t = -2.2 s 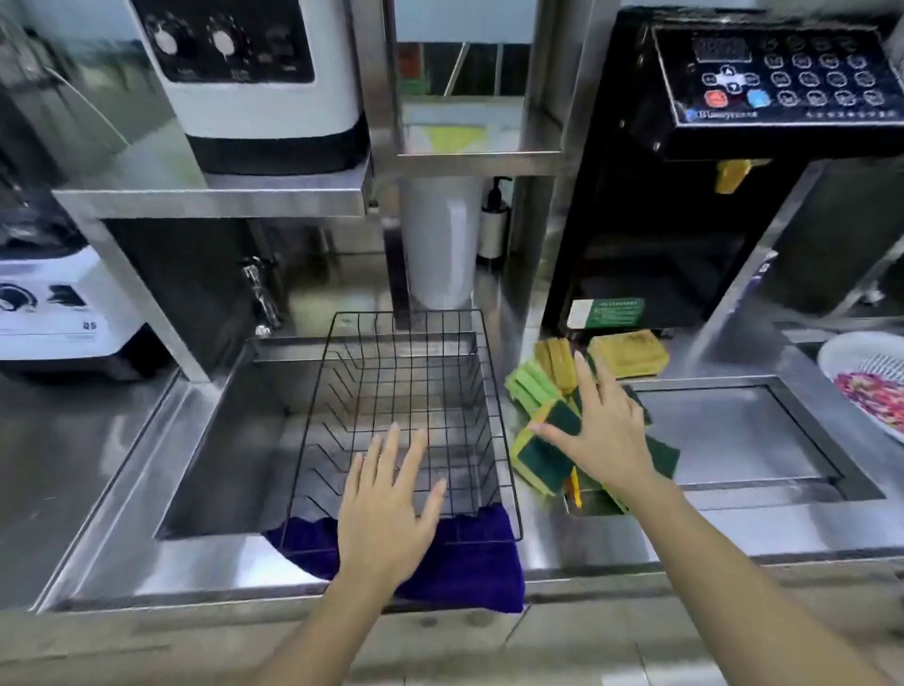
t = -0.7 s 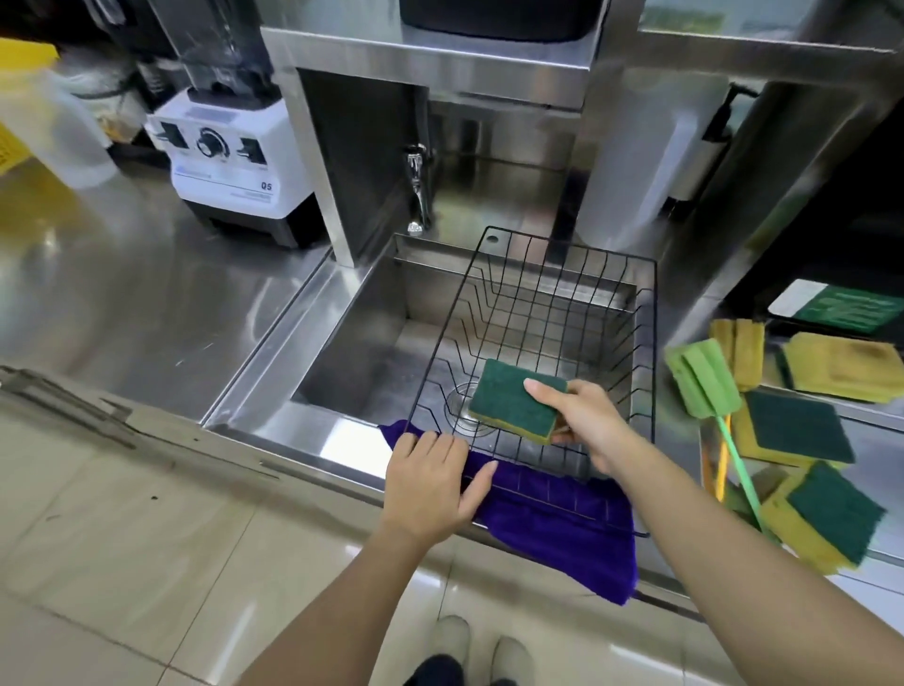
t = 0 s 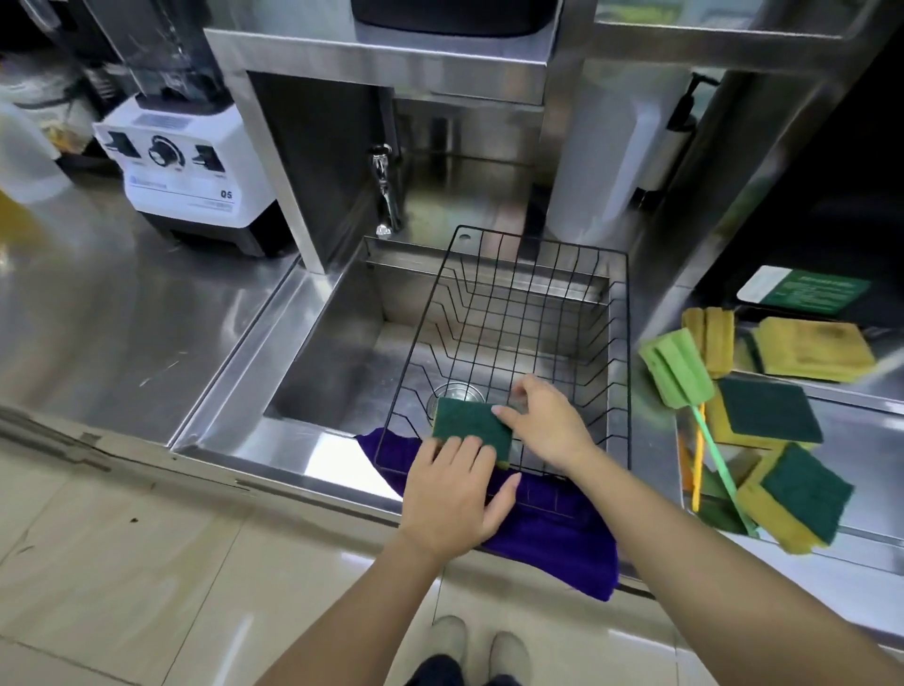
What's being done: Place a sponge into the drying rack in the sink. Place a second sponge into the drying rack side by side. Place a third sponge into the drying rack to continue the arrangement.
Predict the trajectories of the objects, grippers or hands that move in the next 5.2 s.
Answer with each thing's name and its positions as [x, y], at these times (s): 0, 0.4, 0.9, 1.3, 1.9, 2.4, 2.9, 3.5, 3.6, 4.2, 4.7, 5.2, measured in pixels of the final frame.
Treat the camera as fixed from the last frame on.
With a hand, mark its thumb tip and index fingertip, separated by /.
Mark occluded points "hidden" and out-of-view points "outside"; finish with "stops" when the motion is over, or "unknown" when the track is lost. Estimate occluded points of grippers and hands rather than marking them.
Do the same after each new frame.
green and yellow sponge: [797, 495] [797, 495] [787, 483] [775, 358] [494, 357] [478, 376] stops
green and yellow sponge: [764, 412] [764, 412] [764, 412] [764, 412] [764, 412] [764, 412] [764, 412] [772, 407] [776, 412] [815, 431] [741, 295] [542, 284]
left hand: [512, 465]/[483, 458] [559, 469]/[523, 477] [558, 473]/[522, 479] [524, 460]/[492, 471] [502, 456]/[477, 465] [500, 456]/[478, 466] [495, 454]/[474, 468] [607, 501]/[571, 494] [607, 500]/[571, 493] [606, 498]/[569, 491] [555, 455]/[528, 467] [495, 447]/[473, 462]
right hand: [492, 403]/[508, 393] [679, 367]/[686, 355] [751, 463]/[831, 485] [731, 357]/[793, 354] [494, 384]/[503, 329] [469, 386]/[476, 350] [509, 365]/[512, 337] [752, 437]/[793, 382] [755, 454]/[801, 391] [776, 467]/[851, 451] [704, 339]/[768, 292] [556, 332]/[569, 270]

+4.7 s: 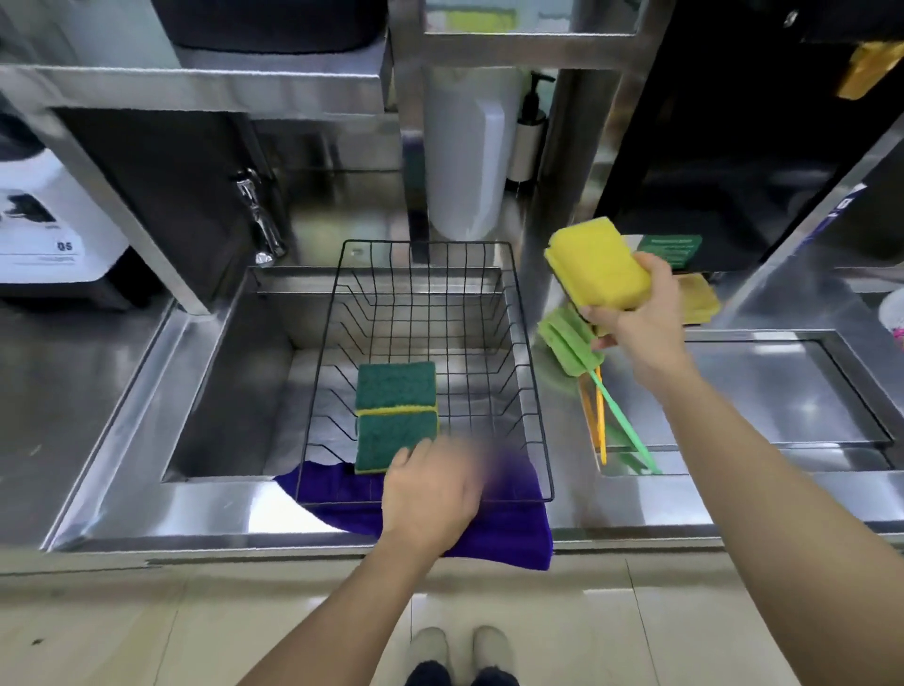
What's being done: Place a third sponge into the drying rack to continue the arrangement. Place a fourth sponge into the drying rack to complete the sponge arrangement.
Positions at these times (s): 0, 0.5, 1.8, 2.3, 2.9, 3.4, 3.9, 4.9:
green and yellow sponge: [597, 266] [434, 286] [409, 326] [392, 334] stops
green and yellow sponge: [695, 298] [695, 298] [695, 298] [695, 298] [695, 298] [695, 298] [695, 298] [632, 249]
left hand: [475, 446]/[454, 464] [417, 453]/[401, 473] [416, 454]/[404, 476] [417, 455]/[405, 477] [415, 455]/[403, 475] [425, 453]/[405, 474] [521, 463]/[484, 475] [513, 460]/[486, 482]
right hand: [581, 309]/[623, 259] [456, 329]/[455, 267] [414, 356]/[427, 299] [402, 355]/[412, 308] [400, 344]/[413, 327] [451, 334]/[449, 316] [630, 322]/[629, 288] [634, 241]/[675, 188]

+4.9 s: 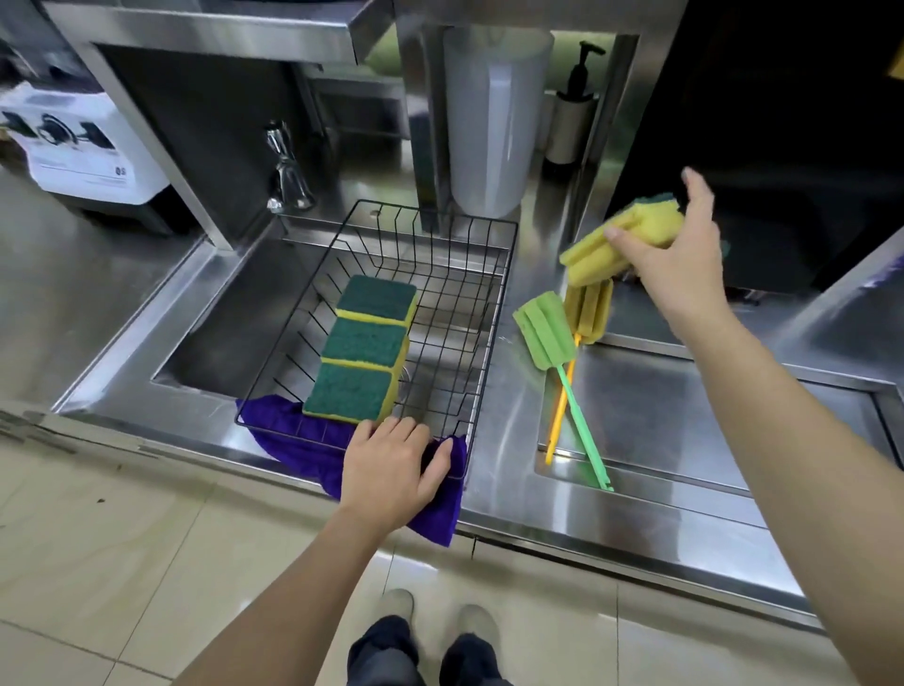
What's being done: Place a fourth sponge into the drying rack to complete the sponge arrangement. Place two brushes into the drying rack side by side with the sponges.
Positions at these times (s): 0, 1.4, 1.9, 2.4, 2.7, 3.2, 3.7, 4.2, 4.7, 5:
green and yellow sponge: [621, 240] [416, 245] [416, 255] [400, 264] [399, 265] [387, 261] stops
green sponge brush: [559, 366] [559, 366] [559, 366] [559, 366] [559, 366] [559, 366] [550, 364] [544, 287] [445, 298] [429, 323]
left hand: [442, 434]/[417, 450] [373, 405]/[357, 419] [375, 406]/[358, 419] [375, 407]/[360, 421] [373, 407]/[358, 421] [375, 410]/[358, 424] [417, 441]/[392, 442] [407, 432]/[377, 438] [383, 417]/[360, 426] [385, 418]/[362, 424]
right hand: [609, 229]/[679, 176] [416, 252]/[431, 243] [421, 269]/[434, 258] [411, 261]/[432, 264] [410, 268]/[430, 274] [461, 250]/[482, 228] [543, 373]/[569, 355] [540, 300]/[559, 288] [439, 304]/[459, 295] [430, 349]/[442, 331]

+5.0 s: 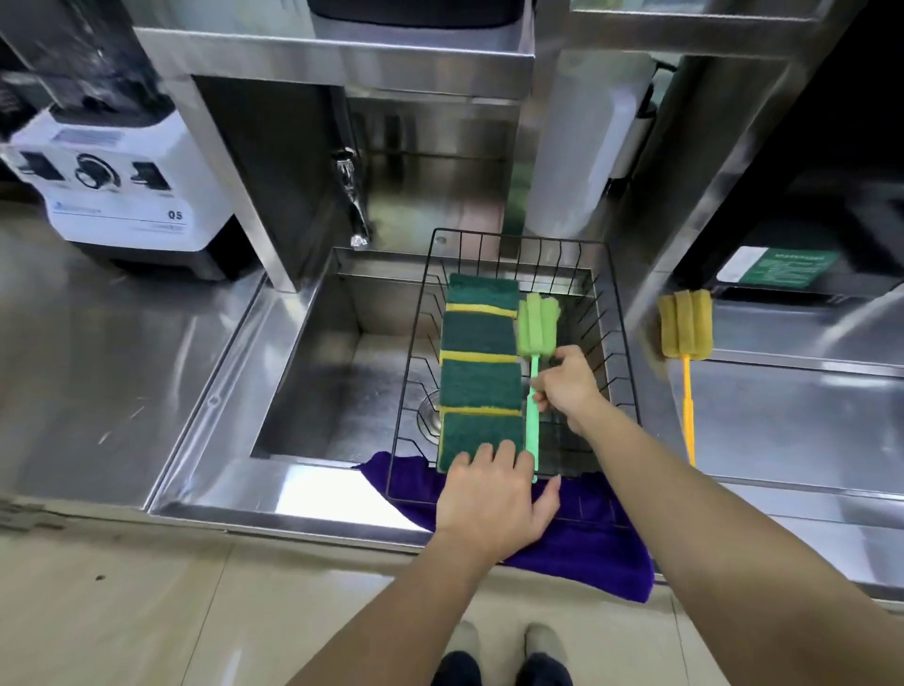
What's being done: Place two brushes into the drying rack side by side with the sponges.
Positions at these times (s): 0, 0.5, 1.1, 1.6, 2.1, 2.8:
yellow sponge brush with orange handle: [686, 356] [686, 356] [690, 358] [733, 324] [607, 299] [576, 363]
left hand: [549, 471]/[510, 478] [549, 473]/[508, 479] [612, 494]/[556, 482] [603, 487]/[556, 470] [572, 477]/[524, 483] [584, 480]/[535, 465]
right hand: [539, 383]/[546, 363] [547, 370]/[555, 356] [681, 416]/[700, 428] [706, 380]/[715, 393] [571, 375]/[585, 387] [562, 441]/[567, 446]

